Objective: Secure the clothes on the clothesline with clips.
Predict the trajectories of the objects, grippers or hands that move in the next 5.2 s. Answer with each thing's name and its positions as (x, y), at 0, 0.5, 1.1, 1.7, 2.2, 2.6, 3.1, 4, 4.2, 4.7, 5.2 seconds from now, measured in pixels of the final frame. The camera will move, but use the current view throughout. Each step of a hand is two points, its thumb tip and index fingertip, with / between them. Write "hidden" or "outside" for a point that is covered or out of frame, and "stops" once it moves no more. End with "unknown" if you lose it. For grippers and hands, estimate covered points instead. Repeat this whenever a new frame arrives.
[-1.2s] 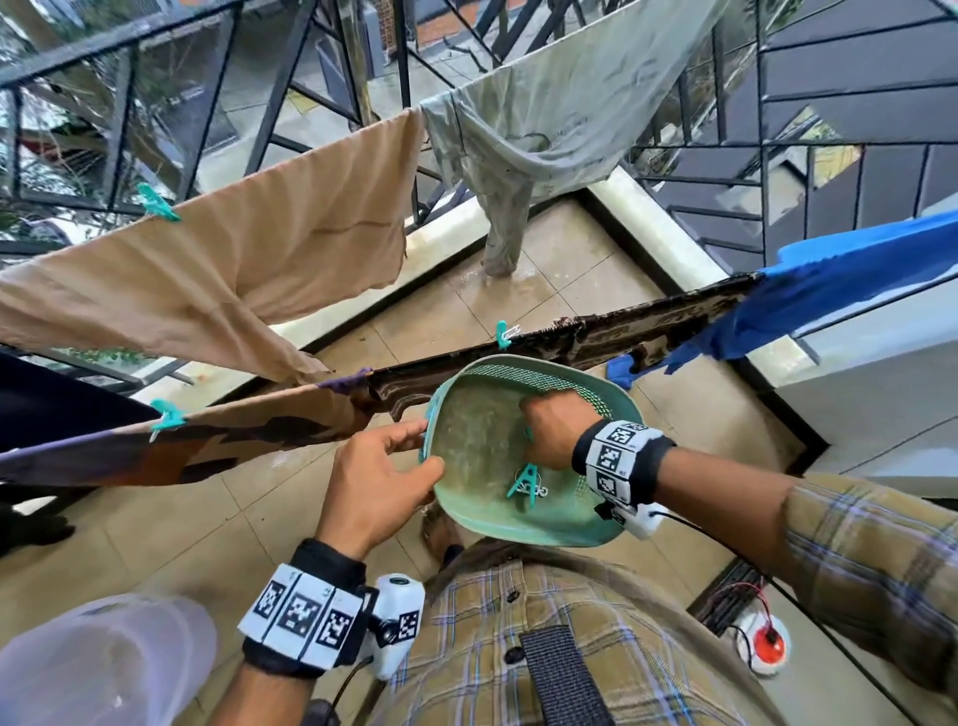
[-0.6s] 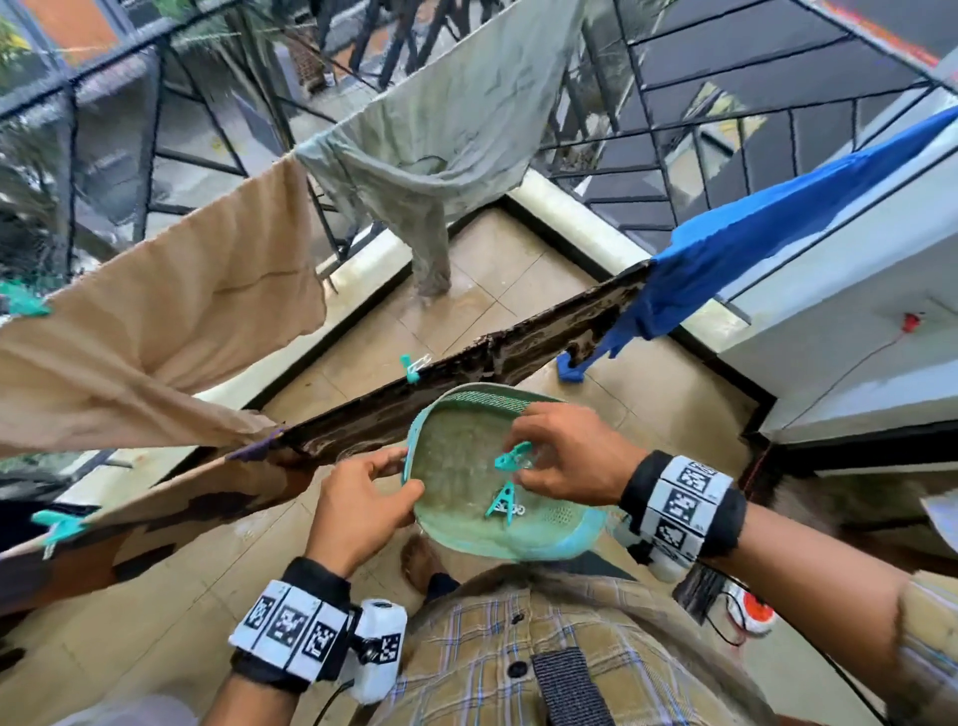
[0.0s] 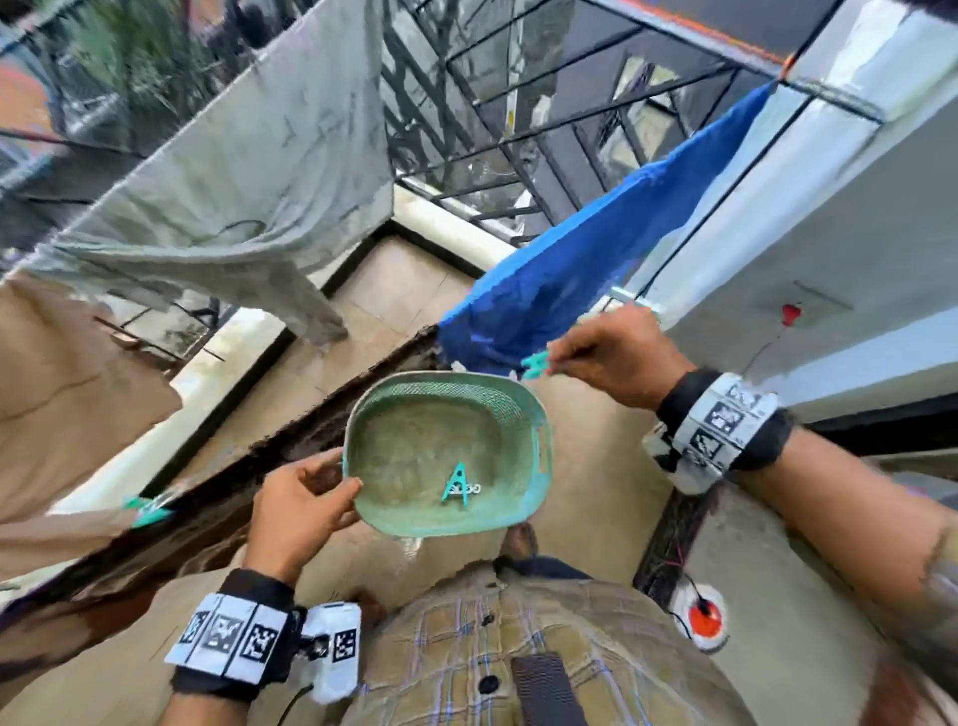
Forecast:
green plastic basket: (448, 454) (534, 373) (559, 341) (595, 336) (614, 332) (611, 338) (539, 367) (199, 446) (174, 426) (174, 332) (204, 220)
teal clothes clip: (534, 364) (601, 210) (584, 202) (588, 210) (588, 210) (588, 210) (588, 210) hidden hidden hidden hidden
teal clothes clip: (457, 484) (457, 484) (457, 484) (457, 484) (619, 382) (589, 390) (543, 404) (114, 401) (69, 363) (93, 195) (190, 56)
left hand: (357, 483)/(361, 450) (446, 394)/(455, 363) (478, 360)/(479, 331) (530, 374)/(515, 345) (554, 372)/(529, 350) (547, 386)/(526, 356) (474, 439)/(447, 410) (95, 590)/(56, 561) (77, 563)/(38, 535) (76, 434)/(53, 417) (136, 284)/(99, 261)
right hand: (556, 368)/(562, 361) (619, 201)/(618, 199) (590, 217)/(563, 199) (597, 338)/(572, 336) (636, 370)/(609, 380) (585, 380)/(584, 382) (522, 394)/(507, 413) (101, 361)/(100, 387) (20, 378)/(81, 361) (117, 195)/(73, 165) (193, 53)/(179, 43)

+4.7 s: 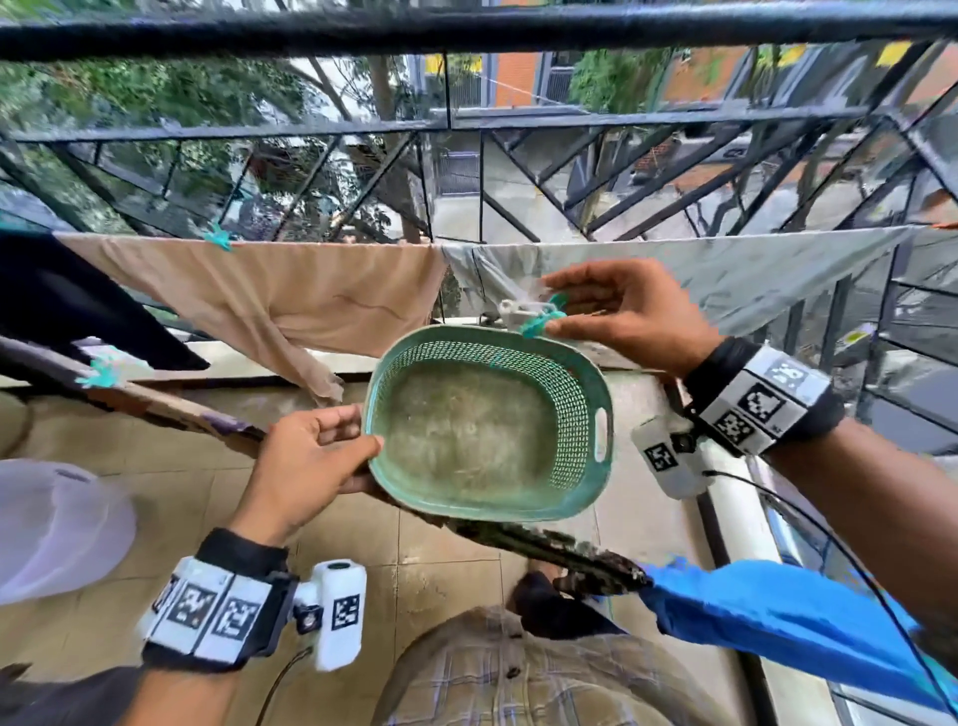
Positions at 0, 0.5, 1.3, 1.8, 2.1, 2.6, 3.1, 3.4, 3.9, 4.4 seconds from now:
green plastic basket: (486, 424) (575, 342) (579, 325) (569, 332) (514, 337) (50, 535) outside outside outside outside
teal clothes clip: (543, 316) (678, 225) (664, 235) (669, 228) hidden hidden hidden hidden hidden hidden
left hand: (379, 438)/(379, 409) (495, 350)/(492, 317) (515, 335)/(498, 314) (495, 350)/(483, 326) (425, 370)/(408, 344) outside outside outside outside outside
right hand: (558, 332)/(553, 287) (684, 222)/(682, 208) (667, 243)/(660, 219) (681, 224)/(677, 209) (600, 241)/(609, 242) (157, 442)/(169, 428) outside outside outside outside

